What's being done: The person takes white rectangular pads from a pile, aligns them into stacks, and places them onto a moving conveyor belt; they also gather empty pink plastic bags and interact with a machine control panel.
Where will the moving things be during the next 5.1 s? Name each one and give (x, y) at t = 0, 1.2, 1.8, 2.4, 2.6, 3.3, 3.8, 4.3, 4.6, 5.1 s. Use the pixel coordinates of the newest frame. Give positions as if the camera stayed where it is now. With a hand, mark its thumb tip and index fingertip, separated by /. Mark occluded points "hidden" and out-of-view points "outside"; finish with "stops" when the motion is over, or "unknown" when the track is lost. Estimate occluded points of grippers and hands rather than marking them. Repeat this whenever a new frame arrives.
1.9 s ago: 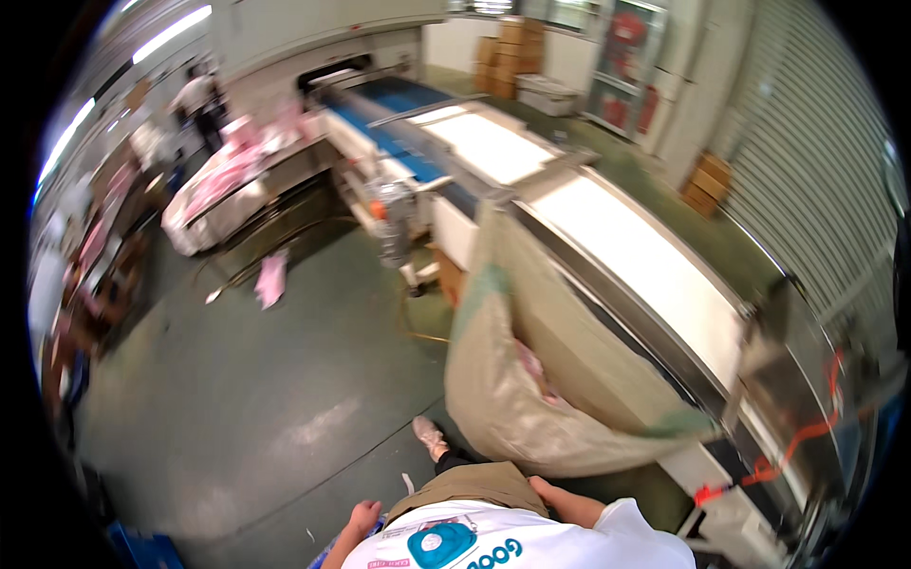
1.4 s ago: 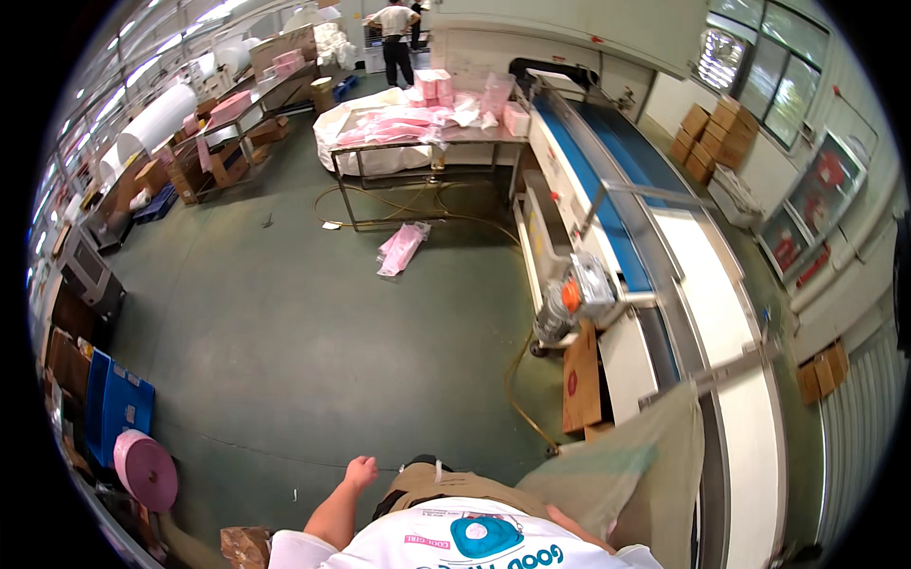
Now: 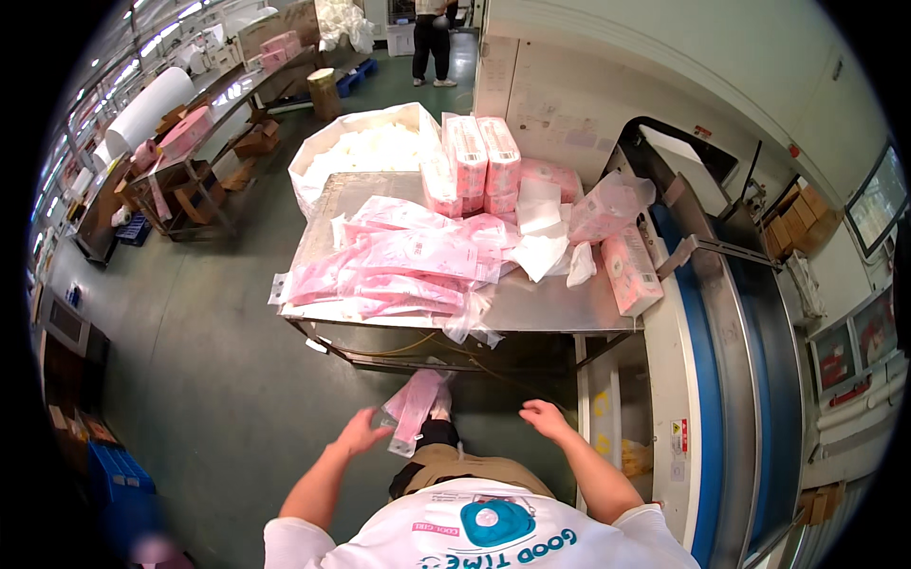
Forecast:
bunch of loose white tissues: (541, 239) (546, 237) (554, 259) (536, 253) (539, 256) (562, 258) (557, 254) (567, 255) (568, 316) (521, 266)
left hand: (391, 429)/(375, 409) (552, 231)/(547, 190) (552, 243)/(555, 229) (541, 236)/(545, 214) (535, 218)/(540, 205) (537, 234)/(538, 224) (544, 222)/(538, 209) (538, 189)/(536, 189) (536, 283)/(533, 280) (528, 277)/(512, 244)
right hand: (523, 413)/(526, 407) (545, 273)/(574, 267) (568, 269)/(568, 270) (536, 259)/(540, 246) (537, 262)/(541, 250) (569, 247)/(571, 241) (558, 233)/(559, 229) (567, 243)/(570, 237) (570, 304)/(574, 303) (538, 244)/(511, 253)

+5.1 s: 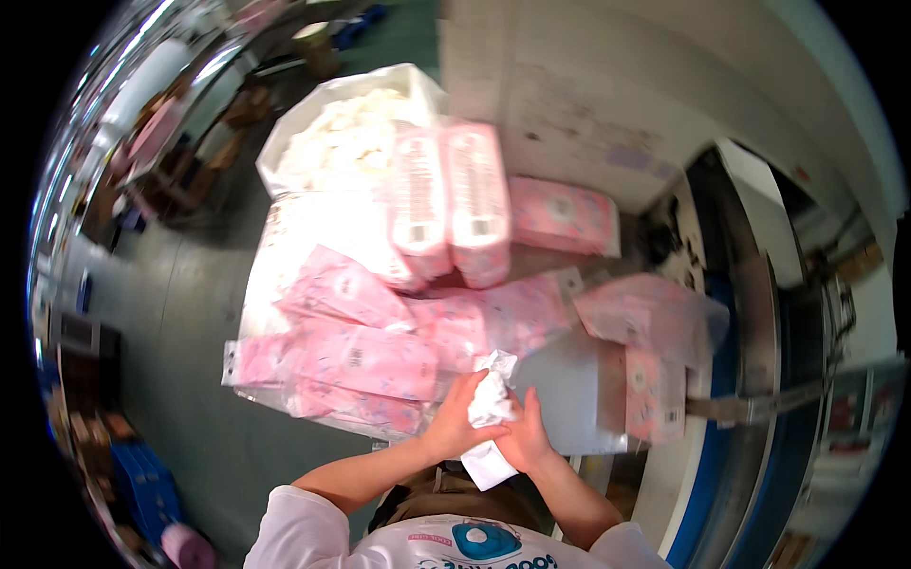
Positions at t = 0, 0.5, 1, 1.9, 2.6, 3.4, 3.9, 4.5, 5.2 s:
bunch of loose white tissues: (491, 413) (225, 218) hidden hidden hidden hidden hidden hidden hidden
bundle of empty pink plastic bags: (391, 346) (391, 346) (391, 346) (383, 365) (378, 352) (393, 340) (422, 330) (407, 376) (330, 316)
left hand: (498, 431)/(484, 373) (221, 217)/(212, 213) (303, 147)/(305, 146) (373, 347)/(376, 294) (362, 388)/(362, 336) (347, 332)/(352, 320) (405, 324)/(403, 310) (392, 445)/(369, 404) (396, 462)/(374, 459)
right hand: (520, 389)/(483, 382) (429, 382)/(430, 371) (441, 416)/(449, 410) (416, 414)/(420, 422) (474, 365)/(479, 331) (528, 392)/(529, 387) (477, 388)/(480, 378) (410, 376)/(410, 360) (326, 336)/(329, 332)

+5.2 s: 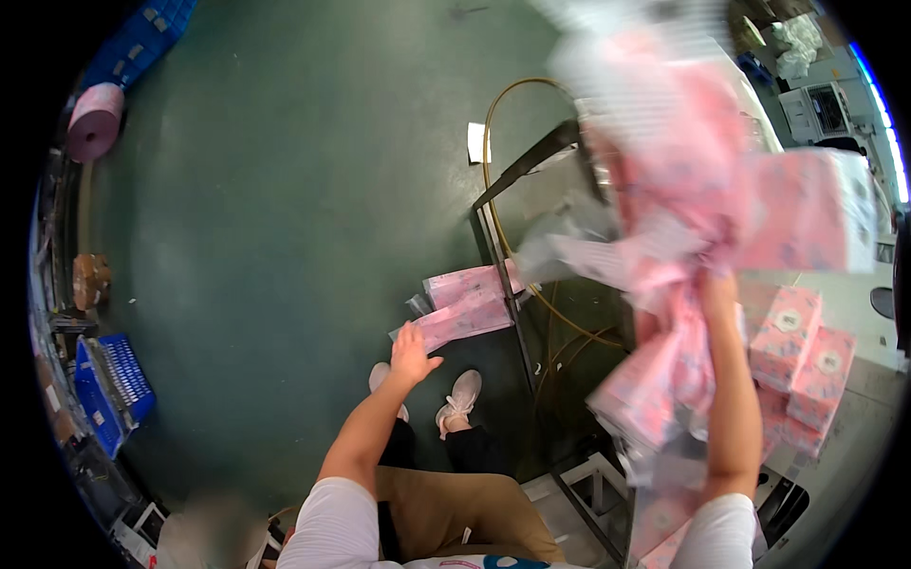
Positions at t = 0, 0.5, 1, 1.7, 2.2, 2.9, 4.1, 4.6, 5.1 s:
bundle of empty pink plastic bags: (683, 242) (760, 243) (622, 258) outside outside hidden hidden hidden hidden
few flat pink plastic bags: (463, 306) (464, 309) (387, 410) hidden hidden hidden hidden hidden hidden
left hand: (440, 360)/(418, 324) (447, 323)/(446, 324) (373, 395)/(368, 383) outside outside outside unknown
right hand: (693, 266)/(692, 265) (701, 267)/(703, 258) (617, 274)/(619, 272) unknown

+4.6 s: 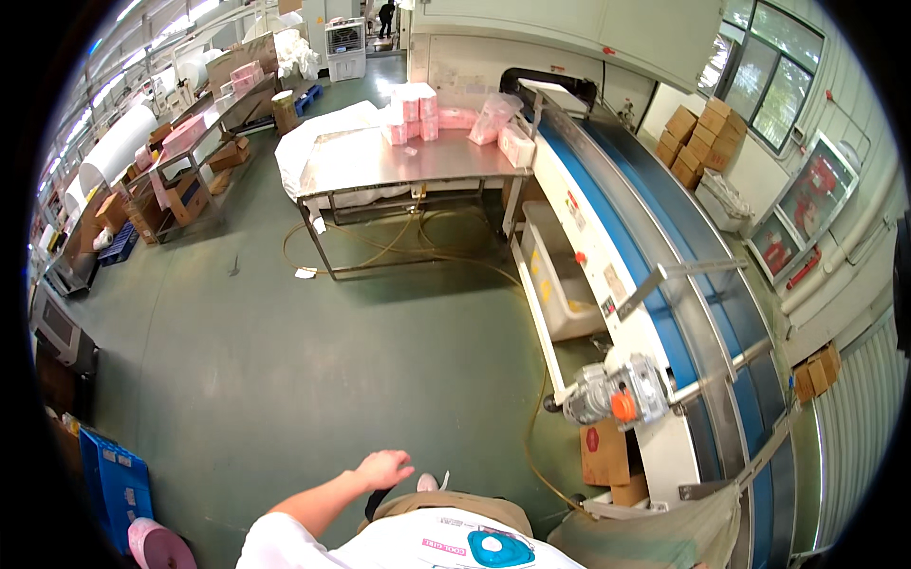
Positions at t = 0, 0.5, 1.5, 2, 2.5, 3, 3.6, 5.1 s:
small clear plastic piece: hidden (409, 135) (398, 126) (386, 102) (366, 145) (339, 157) stops
pink tissue pack wrapper: (393, 127) (393, 127) (393, 127) (393, 127) (393, 127) (393, 131) (417, 146) (418, 127)
left hand: (416, 473)/(410, 464) (410, 340)/(407, 339) (346, 181)/(344, 185) (379, 136)/(382, 139) (370, 171)/(364, 163) (345, 178)/(340, 169) (411, 138)/(416, 141) (404, 131)/(406, 128)
right hand: (604, 504)/(608, 501) (589, 443)/(592, 440) (414, 151)/(413, 154) (393, 131)/(391, 133) (385, 129)/(386, 125) (391, 144)/(397, 132) (419, 130)/(420, 137) (430, 122)/(431, 119)

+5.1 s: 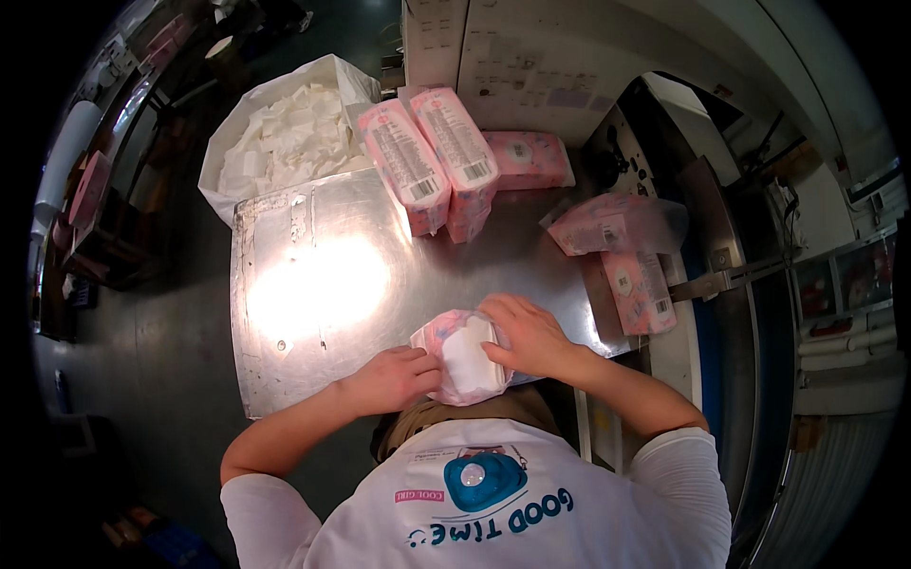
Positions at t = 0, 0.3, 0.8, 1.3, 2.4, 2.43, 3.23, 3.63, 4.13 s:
pink tissue pack wrapper: (461, 357) (456, 357) (459, 347) (475, 348) (573, 316) (571, 315) (568, 311) (558, 318) (551, 328)
stack of white rectangular pads: (470, 358) (466, 363) (466, 351) (545, 348) hidden hidden (639, 270) (635, 285) (641, 282)
left hand: (428, 388)/(431, 383) (431, 398)/(431, 389) (436, 391)/(436, 383) (474, 389)/(472, 381) (519, 316)/(511, 296) (500, 319)/(487, 303) (492, 325)/(490, 336) (487, 342)/(487, 354) (501, 323)/(502, 276)
right hand: (492, 332)/(492, 310) (474, 306)/(479, 304) (499, 344)/(504, 326) (492, 321)/(493, 289) (601, 352)/(604, 343) (588, 348)/(588, 339) (523, 333)/(522, 326) (536, 338)/(531, 325) (554, 378)/(581, 355)

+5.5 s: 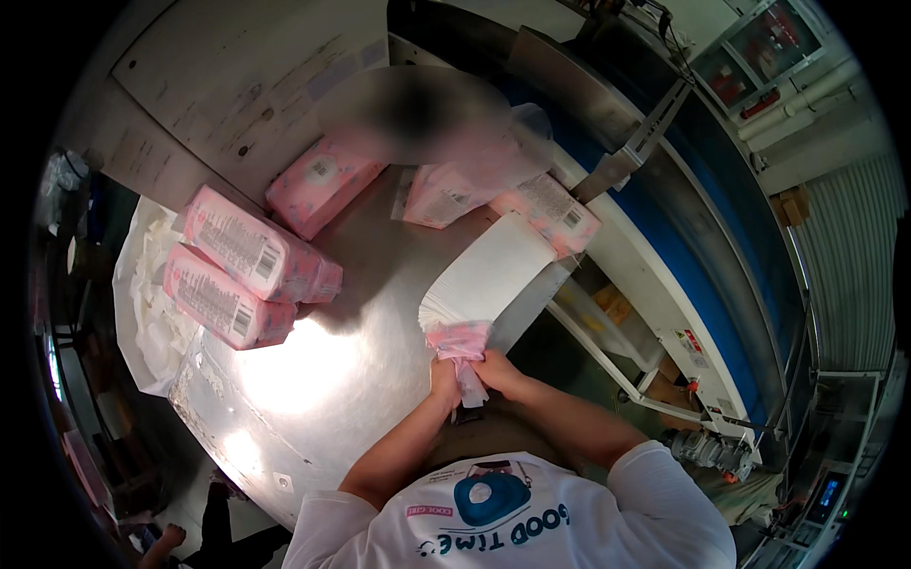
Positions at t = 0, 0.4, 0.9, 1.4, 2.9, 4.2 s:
pink tissue pack wrapper: (460, 350) (471, 358) (320, 425) stops
stack of white rectangular pads: (487, 273) (461, 284) (464, 293) (470, 282) (462, 319) (451, 305)
pink tissue pack in loose translucent bag: (473, 174) (473, 174) (473, 174) (466, 164) (415, 135) (398, 122)
left hand: (450, 342)/(458, 341) (457, 359)/(463, 352) (307, 445)/(266, 430) (455, 324)/(441, 317) (471, 294)/(451, 297) (466, 327)/(439, 320)
right hand: (466, 363)/(468, 371) (444, 321)/(432, 275) (451, 319)/(438, 270) (512, 143)/(504, 134) (394, 224)/(383, 224) (409, 101)/(392, 99)

